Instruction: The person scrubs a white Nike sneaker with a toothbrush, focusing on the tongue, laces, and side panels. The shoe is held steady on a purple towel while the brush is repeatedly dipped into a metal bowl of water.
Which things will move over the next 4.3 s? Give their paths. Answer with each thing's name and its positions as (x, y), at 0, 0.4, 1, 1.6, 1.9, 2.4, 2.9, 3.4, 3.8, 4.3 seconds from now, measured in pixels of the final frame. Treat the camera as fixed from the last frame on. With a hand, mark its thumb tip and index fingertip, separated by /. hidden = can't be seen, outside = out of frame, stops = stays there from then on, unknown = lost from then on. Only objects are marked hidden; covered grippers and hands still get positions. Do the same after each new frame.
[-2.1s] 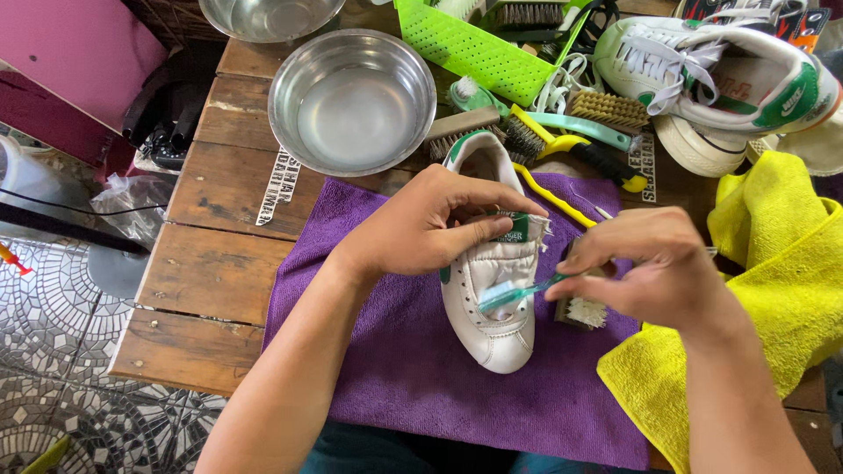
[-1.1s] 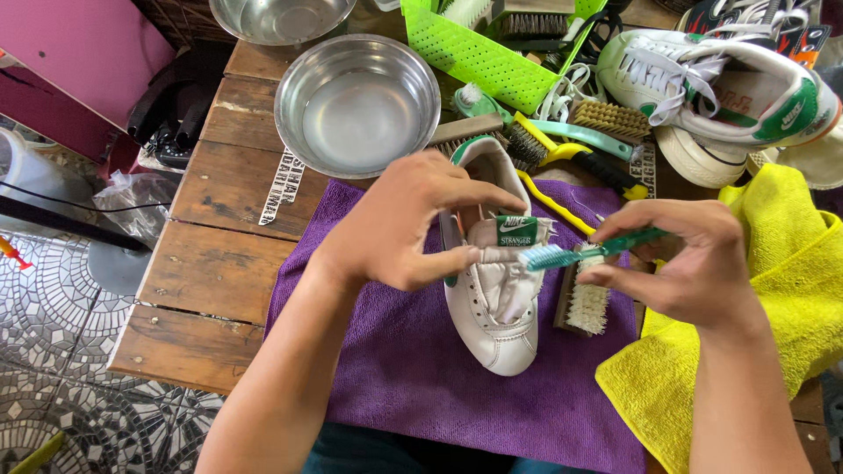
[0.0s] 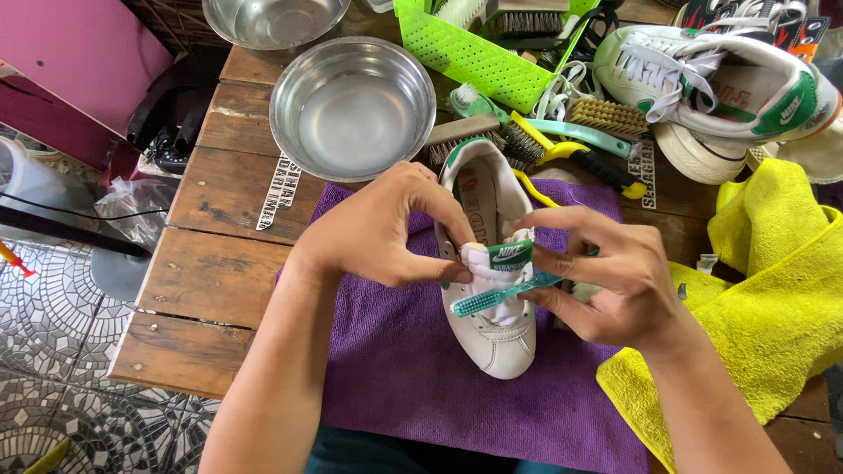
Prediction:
teal toothbrush: (527, 287) (539, 269) (528, 267) (545, 287) (543, 286) (528, 310) (539, 303) (548, 304) (549, 300) (543, 285)
left hand: (478, 279)/(477, 265) (459, 262)/(494, 242) (470, 261)/(459, 237) (484, 288)/(462, 254) (497, 290)/(488, 239) (499, 269)/(502, 252) (495, 264)/(502, 249) (497, 261)/(500, 246) (493, 257)/(498, 240) (514, 257)/(512, 242)
right hand: (518, 289)/(524, 262) (523, 269)/(536, 247) (510, 259)/(527, 252) (541, 294)/(542, 254) (531, 285)/(555, 270) (506, 315)/(528, 293) (511, 298)/(548, 296) (536, 306)/(558, 288) (536, 304)/(563, 285) (526, 285)/(555, 266)

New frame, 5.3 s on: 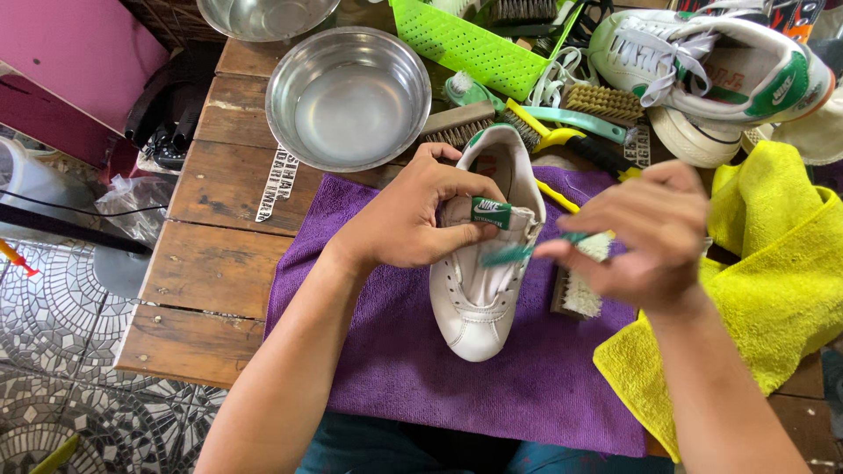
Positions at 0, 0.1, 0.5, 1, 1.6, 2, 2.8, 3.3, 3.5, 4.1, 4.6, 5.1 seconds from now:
teal toothbrush: (547, 246) (551, 237) (522, 272) (520, 250) (510, 258) (531, 214) (580, 223) (551, 262) (545, 249) (545, 277) (554, 275) (584, 223)
left hand: (493, 231)/(504, 219) (501, 230)/(507, 214) (489, 209)/(506, 206) (494, 206)/(502, 216) (485, 204)/(487, 223) (474, 169)/(447, 226) (444, 235)/(437, 221) (461, 223)/(475, 227) (461, 213)/(464, 215) (479, 249)/(484, 234) (476, 222)/(496, 201) (438, 231)/(468, 219)
right hand: (542, 243)/(562, 232) (548, 232)/(570, 225) (500, 274)/(540, 260) (512, 251)/(546, 242) (492, 262)/(535, 251) (512, 221)/(558, 224) (577, 225)/(587, 185) (520, 243)/(537, 228) (515, 226)/(529, 219) (511, 243)/(529, 247) (515, 243)/(519, 225) (563, 205)/(571, 181)

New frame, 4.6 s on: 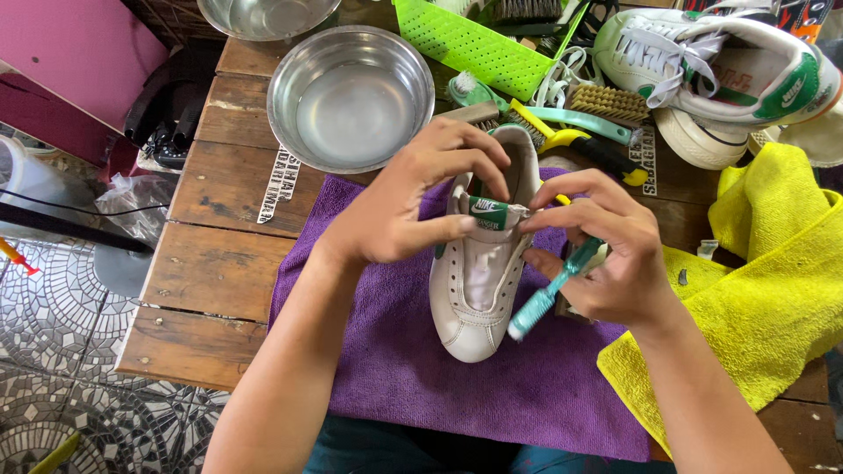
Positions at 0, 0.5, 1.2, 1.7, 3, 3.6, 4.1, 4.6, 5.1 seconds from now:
white and green Nike sneaker without laces: (483, 248) (493, 254) (470, 251) (473, 275) (493, 272) (494, 275) (501, 280) (494, 279) (493, 276)
teal toothbrush: (560, 280) (591, 227) (634, 148) (558, 203) (612, 188) (611, 190) (618, 201) (567, 238) (570, 220)
left hand: (483, 228)/(503, 206) (443, 235)/(473, 223) (473, 255)/(443, 222) (474, 257)/(441, 282) (497, 253)/(515, 247) (501, 264)/(542, 245) (502, 266)/(517, 264) (506, 258)/(499, 237) (497, 244)/(482, 227)
right hand: (520, 248)/(525, 229) (569, 208)/(578, 185) (636, 153)/(634, 156) (571, 199)/(566, 201) (628, 166)/(614, 204) (619, 169)/(613, 198) (626, 178)/(618, 208) (566, 221)/(585, 223) (567, 210)/(600, 220)

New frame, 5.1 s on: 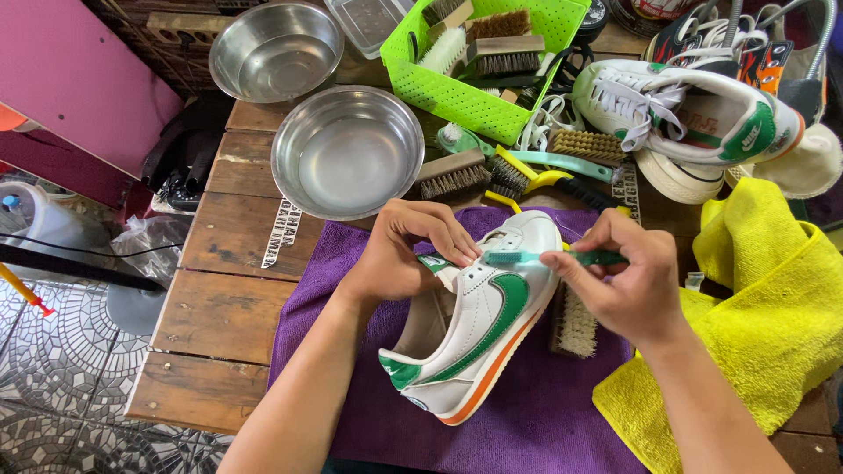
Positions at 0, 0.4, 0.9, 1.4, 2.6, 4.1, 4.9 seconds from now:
white and green Nike sneaker without laces: (479, 316) (475, 317) (479, 319) (477, 319) (451, 317) (447, 322) (467, 320)
teal toothbrush: (553, 258) (543, 272) (560, 256) (570, 243) (570, 194) (559, 177) (535, 278)
left hand: (482, 285)/(467, 269) (478, 295)/(464, 285) (469, 289)/(473, 286) (470, 281)/(472, 281) (430, 270)/(428, 267) (426, 290)/(425, 271) (473, 292)/(481, 271)
right hand: (549, 249)/(581, 257) (538, 264)/(571, 264) (548, 256)/(589, 259) (556, 243)/(598, 245) (572, 198)/(590, 208) (568, 175)/(570, 189) (505, 276)/(552, 278)

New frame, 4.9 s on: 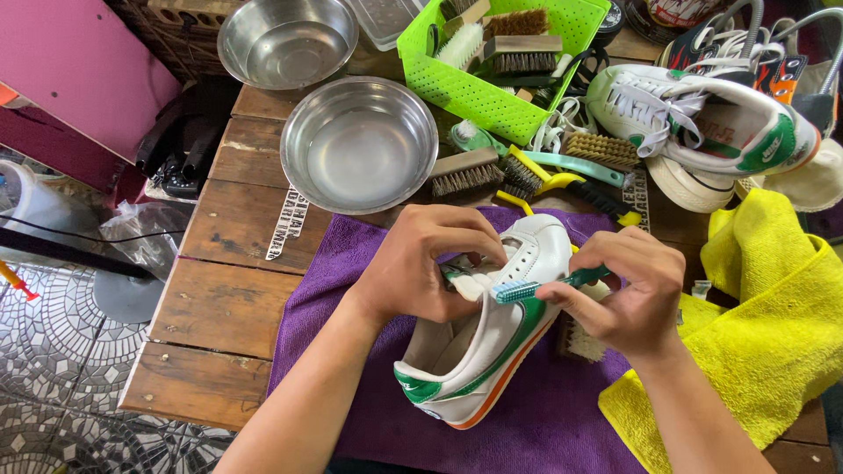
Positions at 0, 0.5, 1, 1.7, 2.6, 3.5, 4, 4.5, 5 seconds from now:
teal toothbrush: (556, 283) (551, 286) (588, 241) (554, 276) (526, 284) (534, 284) (539, 267) (564, 262) (585, 264)
left hand: (493, 295)/(503, 274) (475, 278)/(502, 263) (484, 273)/(503, 261) (471, 273)/(502, 260) (484, 277)/(499, 266) (476, 281)/(497, 271) (471, 282)/(497, 270) (474, 283)/(499, 272) (476, 275)/(494, 266)
right hand: (527, 279)/(572, 283) (527, 290)/(563, 288) (563, 233)/(600, 241) (529, 278)/(577, 274) (498, 291)/(552, 285) (509, 288)/(562, 282) (509, 273)/(577, 275) (540, 266)/(589, 260) (561, 268)/(604, 269)

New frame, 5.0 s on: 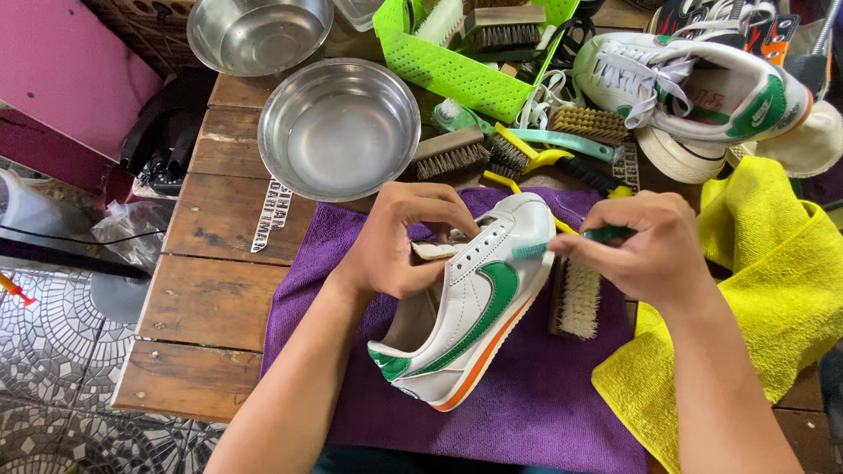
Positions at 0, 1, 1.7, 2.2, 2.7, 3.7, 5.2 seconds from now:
white and green Nike sneaker without laces: (466, 302) (471, 306) (465, 305) (456, 303) (437, 299) (419, 289) (428, 294)
teal toothbrush: (573, 241) (567, 221) (588, 203) (559, 221) (548, 237) (552, 227) (560, 212)
left hand: (458, 257)/(477, 247) (477, 255)/(497, 243) (440, 278)/(493, 247) (428, 270)/(491, 225) (431, 259)/(486, 194) (433, 246)/(434, 228) (432, 266)/(462, 249)
right hand: (548, 246)/(592, 245) (544, 218)/(581, 218) (580, 186)/(605, 226) (541, 217)/(549, 232) (531, 236)/(545, 245) (537, 235)/(564, 228) (543, 203)/(570, 224)

